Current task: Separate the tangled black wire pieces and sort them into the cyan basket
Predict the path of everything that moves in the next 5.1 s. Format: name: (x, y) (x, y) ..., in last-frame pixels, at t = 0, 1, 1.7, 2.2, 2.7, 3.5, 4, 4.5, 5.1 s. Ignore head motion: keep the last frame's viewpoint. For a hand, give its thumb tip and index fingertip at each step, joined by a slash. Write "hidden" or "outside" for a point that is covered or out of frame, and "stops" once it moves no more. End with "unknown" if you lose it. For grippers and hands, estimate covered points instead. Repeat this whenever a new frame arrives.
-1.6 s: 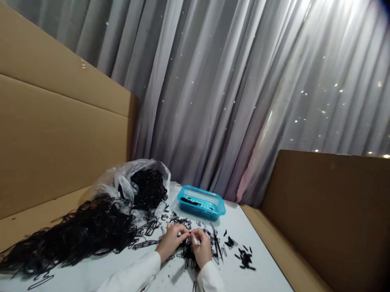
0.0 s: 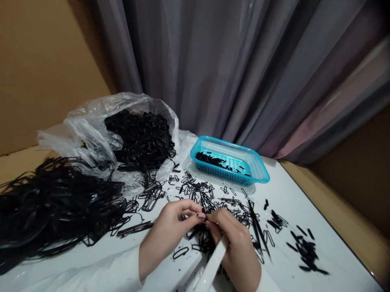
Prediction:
long white flat tool with metal tip: (213, 264) (218, 251) (220, 239) (241, 221) (218, 253) (257, 218) (257, 232) (258, 245) (258, 240)
small tangled bunch of black wire loops: (204, 216) (207, 220) (210, 223) (199, 207) (207, 223) (196, 213) (198, 215) (198, 216) (199, 219)
left hand: (205, 216)/(203, 215) (206, 222)/(208, 221) (207, 225)/(203, 235) (202, 206)/(198, 217) (209, 227)/(206, 225) (204, 214)/(201, 216) (203, 217)/(204, 218) (202, 219)/(204, 219) (207, 220)/(209, 222)
right hand: (212, 222)/(206, 229) (213, 224)/(214, 231) (225, 217)/(224, 221) (234, 202)/(232, 211) (215, 230)/(213, 236) (256, 205)/(222, 221) (216, 219)/(214, 223) (214, 222)/(210, 226) (215, 221)/(211, 226)

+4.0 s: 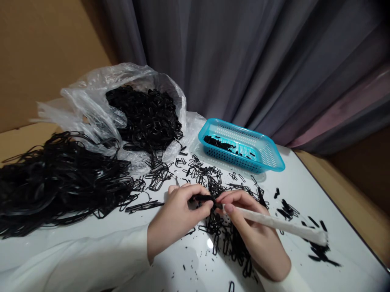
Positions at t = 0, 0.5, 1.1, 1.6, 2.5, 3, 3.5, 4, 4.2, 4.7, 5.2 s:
long white flat tool with metal tip: (274, 222) (273, 235) (273, 230) (275, 221) (259, 250) (279, 219) (283, 245) (254, 253) (255, 250) (309, 227) (256, 258)
small tangled bunch of black wire loops: (206, 199) (205, 200) (207, 202) (206, 194) (210, 198) (214, 198) (212, 198) (213, 201) (212, 201) (212, 203) (216, 208)
left hand: (211, 201)/(211, 202) (209, 203)/(212, 202) (215, 205)/(217, 207) (208, 197)/(205, 194) (212, 205)/(210, 213) (218, 202)/(215, 204) (213, 201)/(212, 210) (215, 209)/(214, 220) (215, 209)/(214, 220) (213, 204)/(215, 203) (217, 211)/(217, 214)
right hand: (227, 205)/(224, 209) (223, 207)/(218, 211) (224, 206)/(219, 211) (228, 202)/(224, 208) (231, 204)/(224, 205) (229, 202)/(227, 208) (232, 206)/(227, 209) (233, 205)/(226, 205) (234, 201)/(228, 205) (250, 199)/(238, 198) (221, 211)/(219, 214)

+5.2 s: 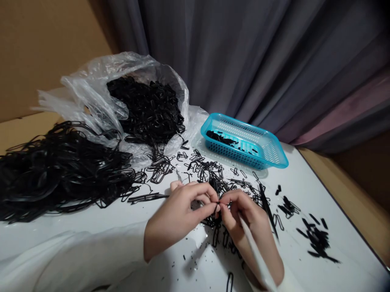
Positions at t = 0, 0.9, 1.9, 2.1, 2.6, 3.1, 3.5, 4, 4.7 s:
long white flat tool with metal tip: (257, 251) (271, 233) (260, 213) (260, 215) (270, 201) (279, 211) (269, 190) (269, 199) (273, 206)
black tweezers: (266, 208) (266, 208) (266, 208) (266, 208) (259, 210) (253, 213) (252, 192) (242, 202) hidden
small tangled bunch of black wire loops: (217, 202) (206, 179) (212, 192) (213, 192) (209, 196) (211, 201) (215, 187) (216, 197) (219, 196)
left hand: (218, 204)/(218, 208) (209, 168)/(210, 178) (210, 200)/(209, 195) (210, 201)/(208, 202) (211, 202)/(212, 198) (213, 205)/(220, 207) (217, 187)/(215, 191) (224, 199)/(223, 204) (220, 199)/(218, 200)
right hand: (222, 205)/(220, 208) (241, 197)/(242, 205) (221, 204)/(220, 212) (222, 202)/(220, 207) (244, 190)/(235, 189) (280, 207)/(274, 214) (274, 184)/(269, 183) (253, 190)/(245, 193) (243, 198)/(234, 198)

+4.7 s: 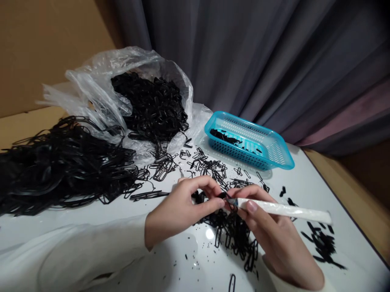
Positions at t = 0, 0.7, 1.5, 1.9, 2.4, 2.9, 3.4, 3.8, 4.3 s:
long white flat tool with metal tip: (280, 209) (287, 212) (293, 237) (300, 232) (301, 241) (295, 233) (280, 253) (262, 260) (307, 239)
left hand: (223, 199)/(221, 200) (226, 202)/(220, 203) (223, 201)/(221, 202) (223, 200)/(220, 203) (226, 202)/(224, 205) (222, 192)/(218, 186) (223, 194)/(223, 204) (219, 195)/(220, 207) (219, 188)/(219, 199)
right hand: (248, 199)/(238, 199) (244, 198)/(236, 196) (237, 206)/(231, 203) (239, 203)/(233, 204) (240, 205)/(234, 206) (239, 204)/(234, 209) (238, 213)/(232, 210) (240, 213)/(230, 209) (248, 199)/(245, 202)

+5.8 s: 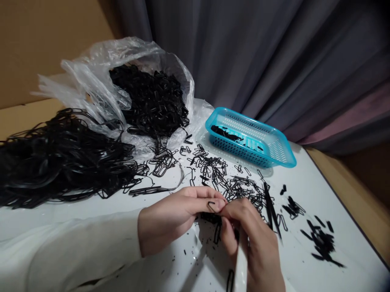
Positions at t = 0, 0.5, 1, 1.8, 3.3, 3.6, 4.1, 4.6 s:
long white flat tool with metal tip: (241, 261) (240, 216) (279, 250) (265, 267) (273, 266) (276, 254) (273, 258) (233, 281)
small tangled bunch of black wire loops: (215, 206) (214, 181) (221, 191) (224, 204) (224, 208) (225, 207) (224, 210) (230, 227)
left hand: (229, 202)/(226, 203) (216, 174)/(219, 177) (223, 184)/(223, 188) (227, 211)/(224, 209) (223, 213)/(219, 215) (223, 213)/(220, 216) (219, 214)/(216, 219) (217, 219)/(213, 232)
right hand: (220, 219)/(213, 226) (243, 195)/(244, 207) (240, 200)/(234, 201) (226, 213)/(226, 215) (228, 210)/(226, 209) (227, 209)/(226, 209) (226, 214)/(228, 218) (222, 220)/(223, 231)

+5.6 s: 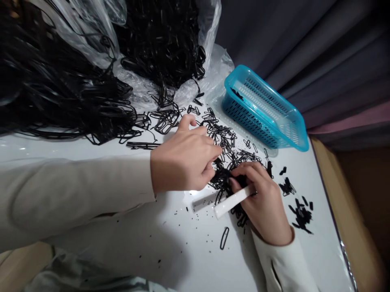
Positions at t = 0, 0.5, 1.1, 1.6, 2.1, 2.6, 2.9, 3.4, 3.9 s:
long white flat tool with metal tip: (234, 200) (308, 216) (312, 214) (317, 188) (314, 192) (314, 196) (306, 222) (305, 223) (309, 208)
small tangled bunch of black wire loops: (235, 178) (230, 166) (227, 160) (227, 162) (228, 163) (228, 162) (227, 163) (229, 165) (236, 165)
left hand: (213, 164)/(207, 166) (237, 171)/(232, 173) (232, 165)/(228, 164) (233, 167)/(228, 165) (233, 167)/(229, 166) (233, 167)/(227, 166) (231, 167)/(226, 165) (234, 170)/(231, 168) (236, 164)/(231, 154)
right hand: (234, 178)/(232, 178) (257, 173)/(245, 168) (256, 177)/(252, 170) (260, 174)/(248, 169) (255, 173)/(246, 169) (253, 176)/(246, 170) (245, 181)/(250, 187) (244, 181)/(245, 183) (252, 177)/(254, 182)

